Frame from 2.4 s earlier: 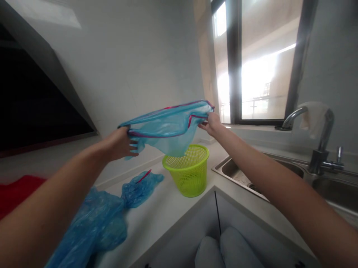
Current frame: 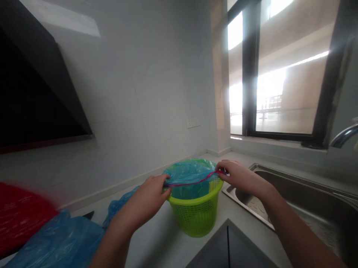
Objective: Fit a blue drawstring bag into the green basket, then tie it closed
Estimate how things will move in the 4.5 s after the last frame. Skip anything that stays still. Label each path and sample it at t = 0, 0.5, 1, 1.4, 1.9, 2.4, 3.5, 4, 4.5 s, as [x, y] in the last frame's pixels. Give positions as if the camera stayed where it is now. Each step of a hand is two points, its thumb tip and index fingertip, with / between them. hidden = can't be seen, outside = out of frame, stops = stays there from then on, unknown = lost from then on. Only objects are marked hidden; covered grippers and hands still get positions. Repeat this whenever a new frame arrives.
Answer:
blue drawstring bag: [191, 179] [186, 187] [188, 184] [190, 185] [190, 185] [182, 181] [188, 180] stops
green plastic basket: [195, 205] [195, 205] [195, 205] [195, 205] [195, 205] [183, 208] [189, 207] stops
left hand: [171, 189]/[173, 187] [180, 212]/[172, 223] [191, 223]/[190, 235] [157, 174]/[156, 180] [166, 183]/[166, 184] [160, 168]/[160, 171] [161, 172]/[162, 174] [173, 178]/[173, 183] unknown
right hand: [219, 175]/[217, 176] [227, 187]/[226, 190] [227, 183]/[227, 189] [226, 167]/[233, 180] [221, 175]/[227, 179] [212, 165]/[218, 167] [223, 162]/[226, 163] [215, 184]/[219, 190] [213, 181]/[218, 184]

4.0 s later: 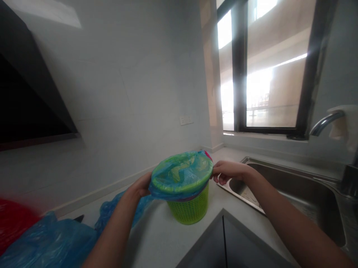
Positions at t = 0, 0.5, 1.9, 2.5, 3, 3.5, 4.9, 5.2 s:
right hand: [209, 176]/[213, 181] [207, 173]/[212, 175] [213, 162]/[212, 159] [204, 174]/[210, 183] [207, 172]/[212, 174] [216, 164]/[220, 171] [209, 163]/[219, 163] [209, 166]/[218, 166]

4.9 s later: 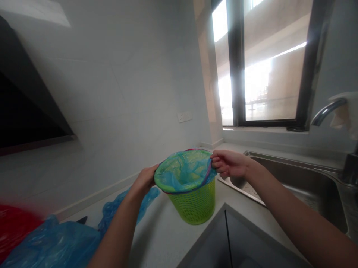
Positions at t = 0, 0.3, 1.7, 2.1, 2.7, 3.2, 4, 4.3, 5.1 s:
blue drawstring bag: [185, 171] [186, 171] [187, 166] [189, 165] [189, 168] [188, 169] [189, 169] [183, 172] [178, 166]
right hand: [209, 158]/[219, 158] [209, 161]/[218, 161] [212, 154]/[213, 157] [213, 152]/[220, 161] [211, 151]/[219, 159] [211, 153]/[219, 160] [212, 155]/[222, 162] [209, 148]/[210, 156] [205, 158]/[213, 163]

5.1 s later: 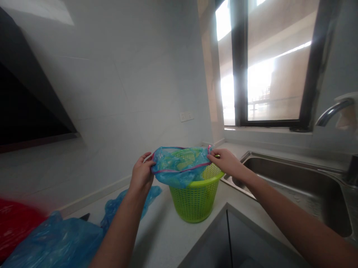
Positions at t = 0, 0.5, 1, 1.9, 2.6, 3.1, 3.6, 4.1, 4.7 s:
blue drawstring bag: [181, 165] [184, 172] [182, 168] [185, 163] [180, 167] [174, 162] [187, 161] [181, 165] [200, 176]
left hand: [158, 162]/[151, 152] [158, 158]/[159, 159] [162, 160]/[159, 149] [137, 142]/[136, 144] [139, 146]/[134, 136] [109, 155]/[98, 149] [151, 145]/[144, 135] [131, 145]/[132, 144] [197, 158]/[196, 155]
right hand: [208, 157]/[216, 162] [205, 144]/[207, 152] [196, 143]/[193, 146] [229, 132]/[236, 128] [213, 138]/[221, 125] [225, 132]/[231, 131] [234, 129]/[237, 125] [222, 136]/[228, 138] [195, 157]/[191, 153]

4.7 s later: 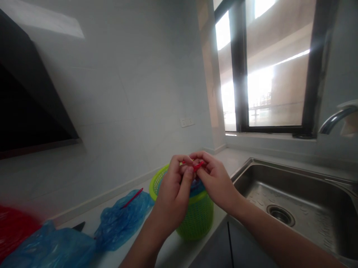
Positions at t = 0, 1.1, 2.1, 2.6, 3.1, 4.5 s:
blue drawstring bag: [196, 188] [197, 186] [183, 190] [186, 188] [181, 189] [180, 176]
left hand: [194, 168]/[193, 165] [198, 173]/[198, 173] [186, 160]/[185, 163] [191, 164]/[192, 171] [184, 162]/[184, 162] [151, 152]/[140, 149]
right hand: [192, 167]/[188, 162] [195, 158]/[193, 158] [191, 174]/[187, 181] [197, 165]/[190, 171] [192, 166]/[191, 174] [215, 143]/[217, 142]

